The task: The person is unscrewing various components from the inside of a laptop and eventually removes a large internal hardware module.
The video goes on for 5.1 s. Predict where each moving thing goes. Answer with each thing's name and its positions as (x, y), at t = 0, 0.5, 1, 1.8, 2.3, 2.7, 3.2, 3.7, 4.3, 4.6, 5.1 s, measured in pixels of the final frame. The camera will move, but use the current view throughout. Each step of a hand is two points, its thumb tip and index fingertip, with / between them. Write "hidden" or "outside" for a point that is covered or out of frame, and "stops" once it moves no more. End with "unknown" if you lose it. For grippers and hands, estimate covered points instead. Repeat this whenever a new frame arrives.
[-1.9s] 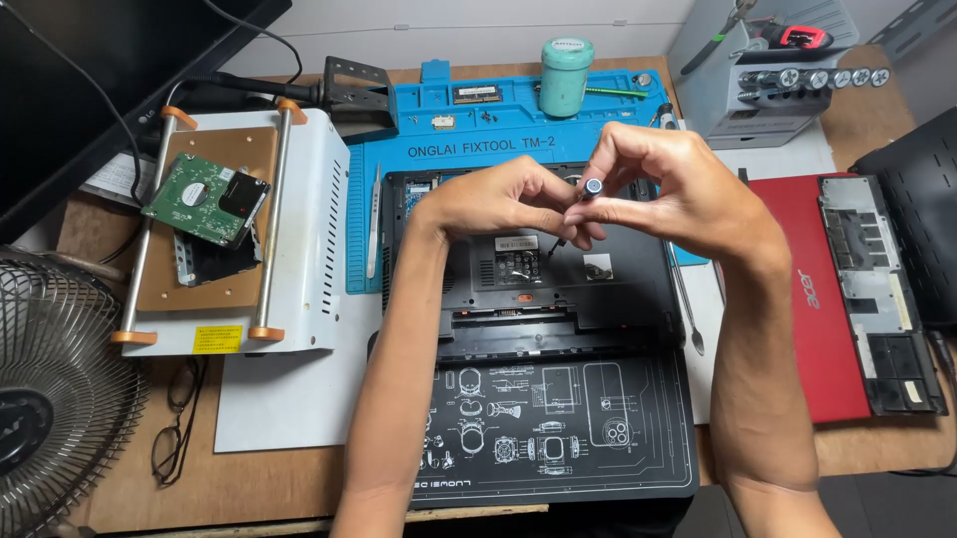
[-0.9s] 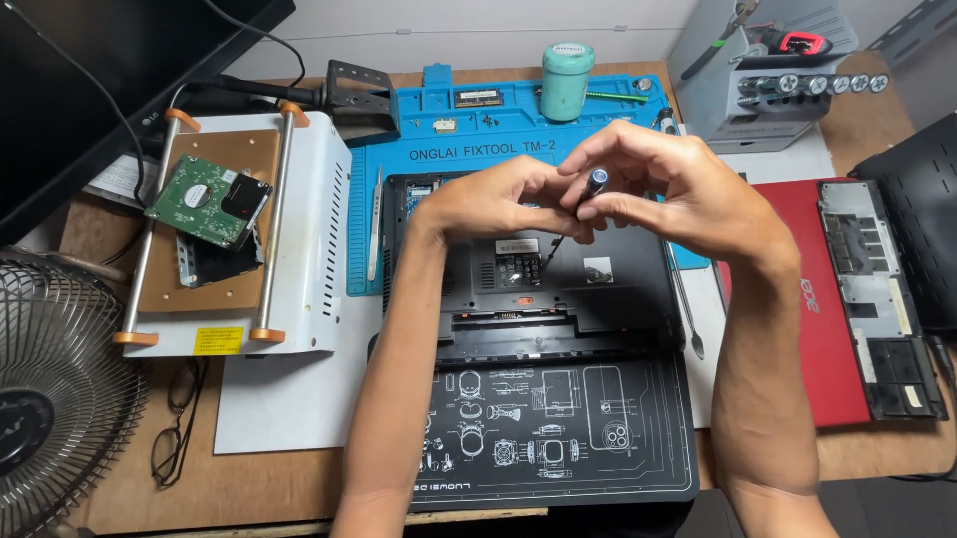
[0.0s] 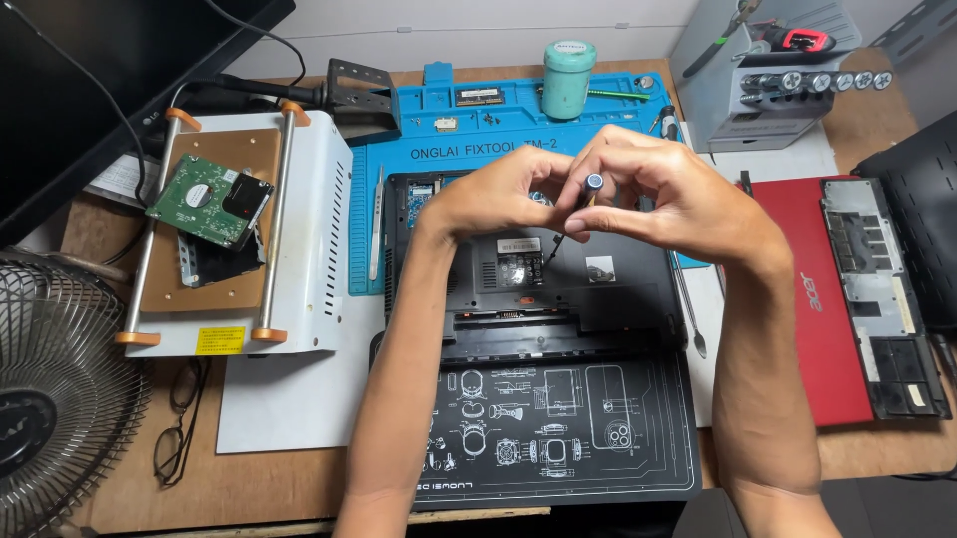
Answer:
left hand: (590, 229)/(593, 219) (580, 225)/(587, 221) (580, 233)/(597, 230) (594, 242)/(599, 215) (588, 234)/(585, 231) (579, 243)/(587, 228) (587, 243)/(577, 221) (583, 240)/(567, 225) (584, 232)/(568, 218) (574, 227)/(593, 216) (576, 233)/(583, 219)
right hand: (572, 222)/(563, 212) (575, 212)/(566, 196) (582, 211)/(569, 196) (580, 212)/(564, 204) (577, 219)/(567, 195) (582, 202)/(565, 191) (571, 214)/(558, 205) (574, 216)/(562, 201) (570, 216)/(560, 199) (576, 207)/(566, 192) (570, 203)/(560, 191)

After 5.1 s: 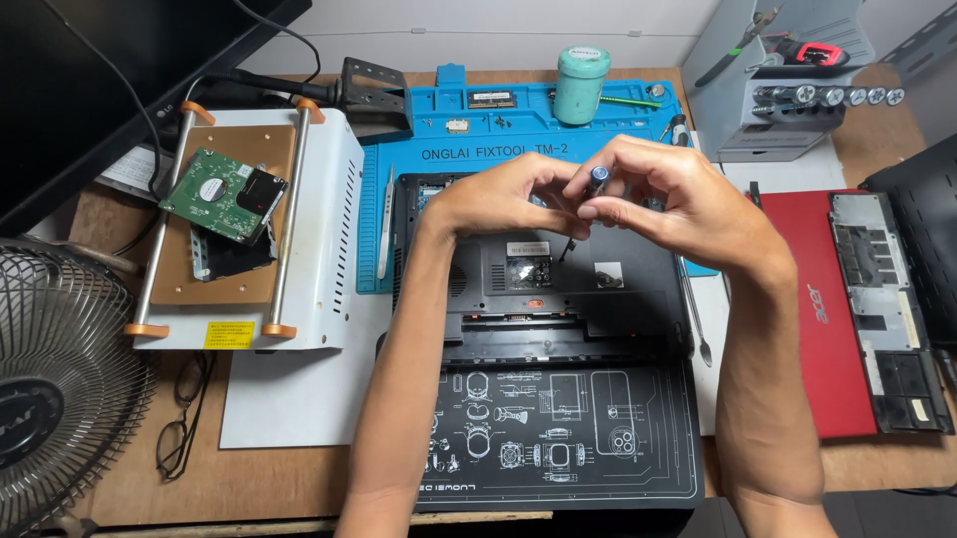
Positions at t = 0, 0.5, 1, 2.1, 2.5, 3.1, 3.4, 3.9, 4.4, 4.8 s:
black precision screwdriver with blue cap: (583, 211) (581, 213) (582, 214) (585, 212) (582, 210) (625, 169) (627, 164) (637, 149) (642, 145) (633, 162)
tiny laptop screw: hidden hidden hidden hidden hidden (561, 244) (559, 236) (559, 219) (555, 213) (551, 212)
left hand: (589, 239)/(597, 225) (596, 234)/(572, 219) (582, 233)/(596, 225) (587, 240)/(597, 231) (585, 249)/(578, 223) (560, 233)/(568, 231) (562, 232)/(572, 221) (562, 231)/(567, 226) (561, 225)/(562, 222) (552, 213)/(558, 213)
right hand: (586, 208)/(576, 196) (578, 218)/(567, 201) (584, 213)/(574, 199) (589, 213)/(576, 195) (587, 210)/(572, 195) (636, 160)/(647, 131) (641, 151)/(651, 120) (651, 131)/(662, 106) (655, 131)/(668, 103) (642, 142)/(655, 115)

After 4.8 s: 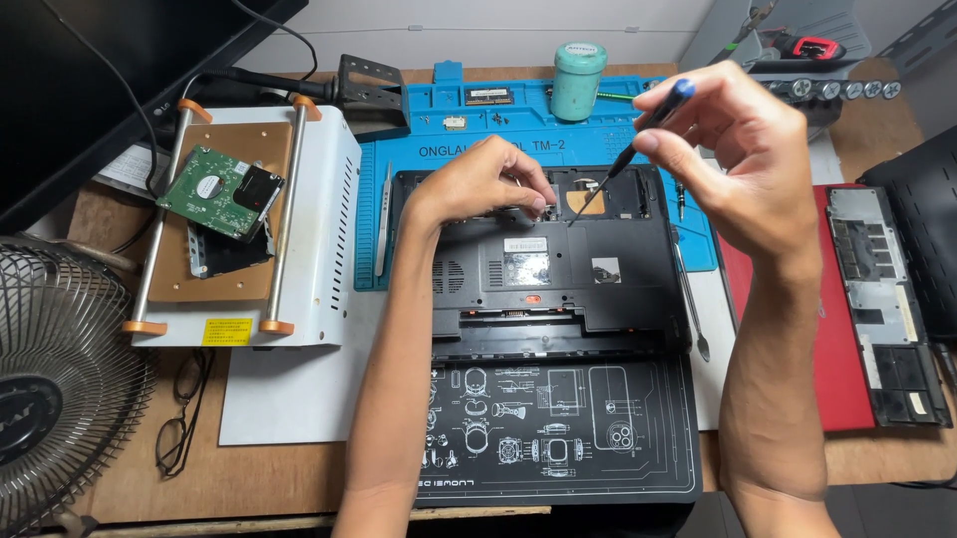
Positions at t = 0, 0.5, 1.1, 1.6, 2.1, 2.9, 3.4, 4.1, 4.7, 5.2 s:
black precision screwdriver with blue cap: (628, 154) (608, 180) (622, 186) (631, 186) (620, 186) (578, 150) (457, 188) (363, 179) stops
tiny laptop screw: (547, 206) (543, 195) (496, 154) hidden hidden hidden hidden hidden hidden hidden
left hand: (549, 208)/(554, 208) (541, 195)/(545, 196) (502, 141)/(500, 145) (501, 112)/(503, 120) (483, 133)/(481, 132) (380, 221)/(387, 188) (374, 224)/(385, 189) (373, 224)/(392, 209) stops
right hand: (636, 134)/(649, 107) (606, 168)/(619, 157) (623, 174)/(624, 166) (626, 175)/(633, 165) (616, 175)/(623, 168) (591, 137)/(600, 106) (469, 184)/(466, 154) (349, 162)/(356, 127) (356, 151)/(366, 122) (339, 162)/(352, 130)

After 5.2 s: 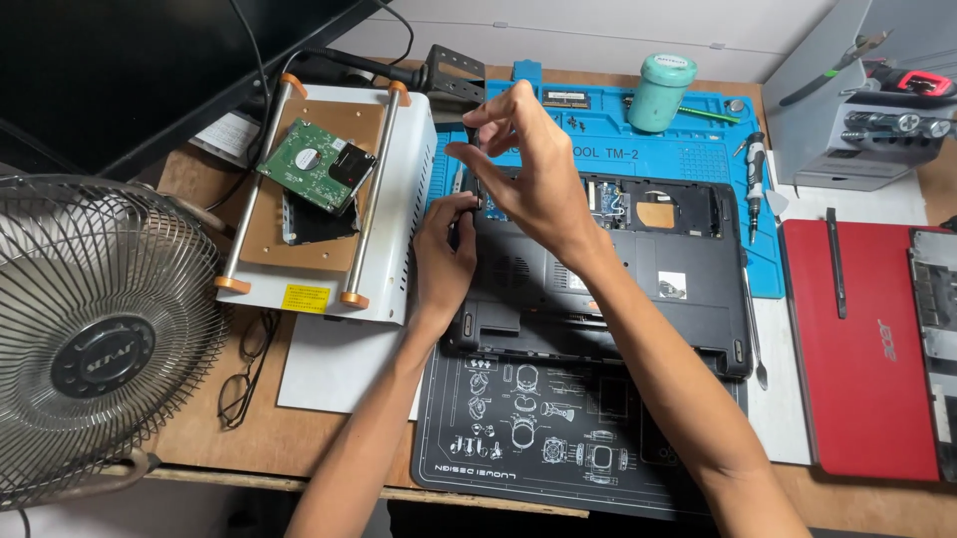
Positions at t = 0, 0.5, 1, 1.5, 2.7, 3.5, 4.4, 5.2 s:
right hand: (452, 153)/(473, 123) (456, 135)/(490, 121) (441, 153)/(465, 127) (455, 136)/(471, 121) (458, 140)/(478, 124) (467, 136)/(475, 112) (462, 138)/(476, 113) (472, 129)/(480, 109)

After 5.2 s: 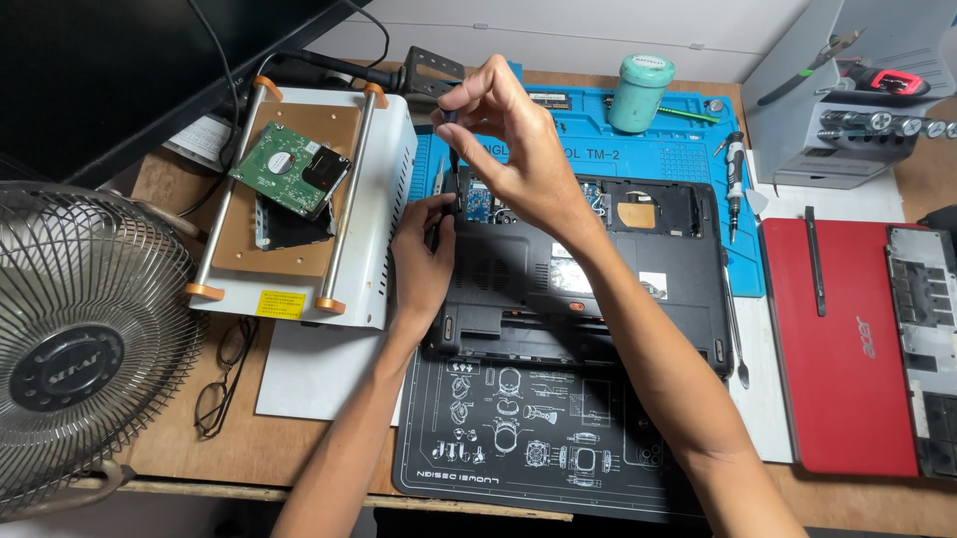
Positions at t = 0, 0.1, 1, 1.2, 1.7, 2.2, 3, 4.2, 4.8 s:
black precision screwdriver with blue cap: (453, 155) (454, 156) (455, 159) (453, 157) (451, 154) (452, 149) (448, 146) (645, 185) (690, 197)
left hand: (442, 220)/(451, 198) (442, 220)/(452, 198) (443, 220)/(452, 198) (444, 219)/(452, 197) (444, 219)/(450, 196) (449, 216)/(452, 198) (449, 214)/(452, 209) (462, 214)/(461, 216) (464, 212)/(462, 217)
right hand: (441, 129)/(448, 109) (447, 127)/(450, 113) (433, 139)/(446, 116) (439, 132)/(444, 110) (447, 127)/(445, 107) (445, 123)/(455, 97) (441, 123)/(449, 115) (679, 211)/(671, 220) (702, 223)/(696, 230)

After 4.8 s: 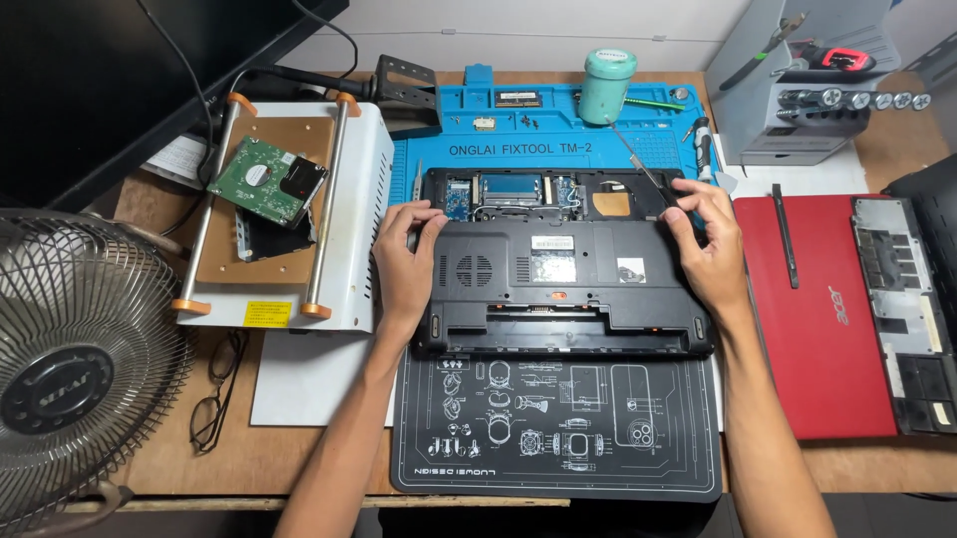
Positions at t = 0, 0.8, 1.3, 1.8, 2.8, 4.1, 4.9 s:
black precision screwdriver with blue cap: (658, 184) (649, 189) (650, 187) (648, 185) (650, 183) (541, 253) (470, 333)
left hand: (441, 213)/(439, 218) (528, 148)/(519, 150) (536, 124)/(528, 121) (520, 142)/(521, 129) (465, 144)/(478, 148) (465, 155)/(475, 164) (466, 154)/(476, 163)
right hand: (671, 208)/(667, 215) (669, 213)/(664, 220) (668, 211)/(665, 220) (668, 210)/(664, 219) (673, 206)/(663, 220) (547, 254)/(581, 226) (482, 341)/(499, 327)

